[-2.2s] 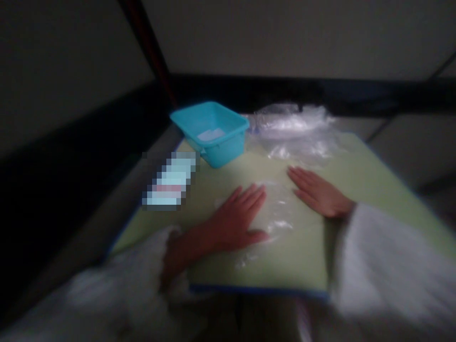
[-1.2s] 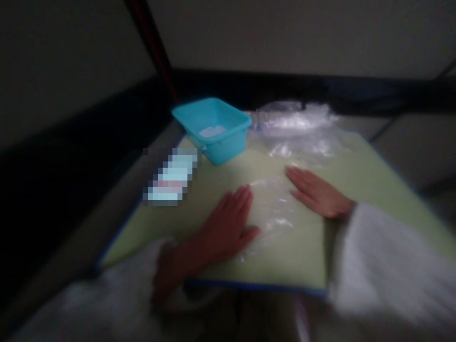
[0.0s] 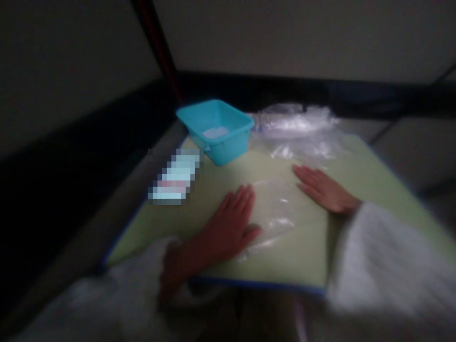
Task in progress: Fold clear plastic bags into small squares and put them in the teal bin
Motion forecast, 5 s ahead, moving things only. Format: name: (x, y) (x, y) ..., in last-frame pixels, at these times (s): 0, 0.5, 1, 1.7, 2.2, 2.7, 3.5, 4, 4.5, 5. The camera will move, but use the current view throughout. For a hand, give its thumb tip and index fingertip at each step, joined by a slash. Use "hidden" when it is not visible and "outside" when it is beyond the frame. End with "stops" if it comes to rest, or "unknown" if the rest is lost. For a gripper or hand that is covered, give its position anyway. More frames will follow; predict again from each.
clear plastic bag: (272, 213) (272, 214) (273, 216) (273, 220) (274, 223) (272, 224) (270, 219) stops
left hand: (259, 229)/(256, 197) (255, 217)/(263, 195) (257, 224)/(266, 219) (270, 267)/(274, 255) (274, 295)/(286, 272) (246, 180)/(254, 176) (246, 186)/(255, 174) (257, 181)/(258, 174) (257, 188)/(260, 185) (258, 187)/(268, 191)
right hand: (301, 188)/(293, 169) (307, 182)/(292, 172) (296, 187)/(284, 175) (281, 196)/(270, 177) (270, 202)/(257, 182) (312, 186)/(293, 184) (298, 191)/(282, 182) (296, 192)/(285, 194) (292, 198)/(283, 204) (296, 197)/(287, 201)

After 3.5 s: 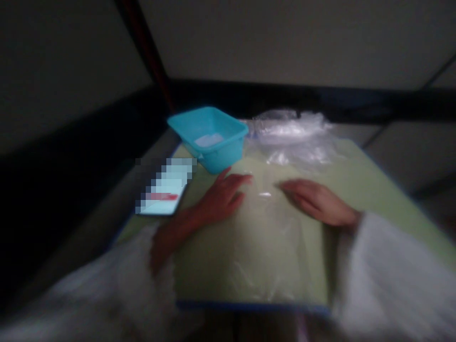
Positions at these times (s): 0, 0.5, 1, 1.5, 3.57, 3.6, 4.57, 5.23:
clear plastic bag: (268, 230) (267, 230) (268, 230) (269, 231) (272, 232) (270, 233) (275, 204) (271, 205)
left hand: (242, 195)/(251, 181) (252, 190)/(254, 182) (253, 197)/(256, 194) (254, 196)/(264, 200) (240, 221)/(260, 221) (242, 218)/(261, 219) (257, 202)/(256, 210) (256, 199)/(256, 207)
right hand: (296, 198)/(279, 189) (294, 200)/(282, 202) (290, 207)/(280, 213) (294, 207)/(284, 211) unknown

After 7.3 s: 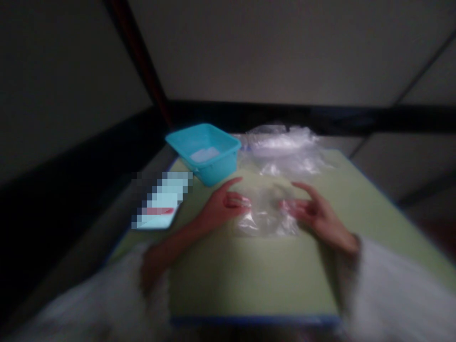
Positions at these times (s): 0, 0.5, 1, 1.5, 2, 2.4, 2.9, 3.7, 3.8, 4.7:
clear plastic bag: (266, 211) (273, 228) (267, 249) (267, 244) (265, 242) (264, 242) stops
left hand: (251, 212)/(241, 180) (226, 221)/(257, 202) (239, 208)/(245, 196) (253, 244)/(267, 240) (260, 269)/(275, 268) (260, 270)/(276, 268) (278, 309)/(290, 272) (277, 326)/(294, 281) (278, 330)/(295, 283) outside/(306, 319)
right hand: (290, 212)/(292, 185) (338, 272)/(287, 203) (293, 220)/(278, 208) (298, 234)/(283, 233) (295, 240)/(274, 228) (293, 243)/(272, 225) (287, 244)/(271, 217) (286, 213)/(284, 188) (286, 212)/(284, 188) (281, 231)/(276, 196)

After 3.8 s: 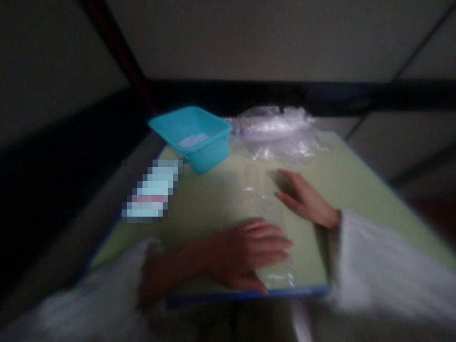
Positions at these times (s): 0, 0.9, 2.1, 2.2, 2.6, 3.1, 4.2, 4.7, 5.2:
left hand: (272, 302)/(288, 260) (272, 317)/(298, 291) (258, 245)/(271, 238) (250, 219)/(258, 217) (245, 212)/(251, 211) (244, 194)/(252, 198) (239, 186)/(261, 200) (236, 182)/(251, 203) unknown
right hand: (279, 196)/(277, 172) (275, 213)/(269, 180) (284, 214)/(272, 207) (284, 214)/(272, 208) (284, 207)/(273, 197) (285, 204)/(275, 195) (276, 293)/(282, 290) (283, 297)/(291, 296) (284, 234)/(294, 236)

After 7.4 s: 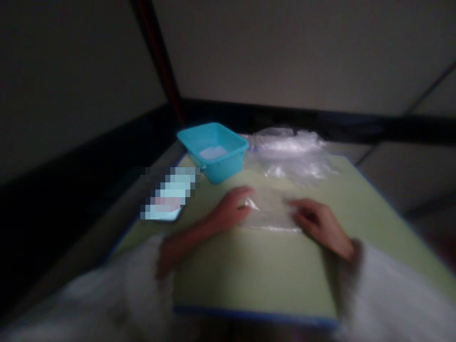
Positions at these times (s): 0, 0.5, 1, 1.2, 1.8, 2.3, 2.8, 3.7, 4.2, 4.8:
left hand: (249, 208)/(255, 192) (254, 219)/(262, 201) (261, 245)/(269, 214) (260, 245)/(269, 214) (261, 245)/(272, 217) (261, 245)/(277, 225) (261, 250)/(277, 228) (262, 251)/(276, 226) unknown
right hand: (296, 215)/(289, 209) (302, 214)/(296, 210) (297, 220)/(299, 209) (298, 223)/(299, 209) (298, 225)/(296, 208) (296, 229)/(292, 211) (297, 229)/(292, 212) (293, 231)/(283, 211) (290, 230)/(279, 208) (289, 227)/(277, 205)

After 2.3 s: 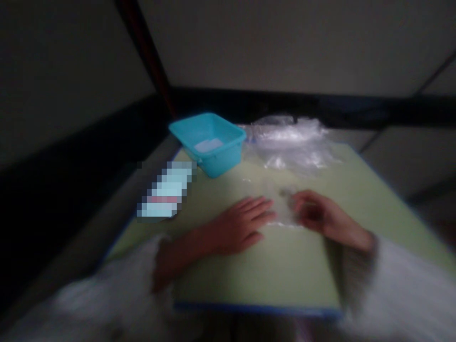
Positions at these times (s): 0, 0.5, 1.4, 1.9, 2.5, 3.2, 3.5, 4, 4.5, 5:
right hand: (298, 221)/(293, 203) (299, 221)/(293, 203) (294, 223)/(284, 203) (291, 222)/(280, 200) (291, 219)/(278, 197) (289, 224)/(275, 197) (290, 227)/(274, 197) (296, 220)/(283, 192) (300, 222)/(293, 193) (302, 226)/(291, 197)

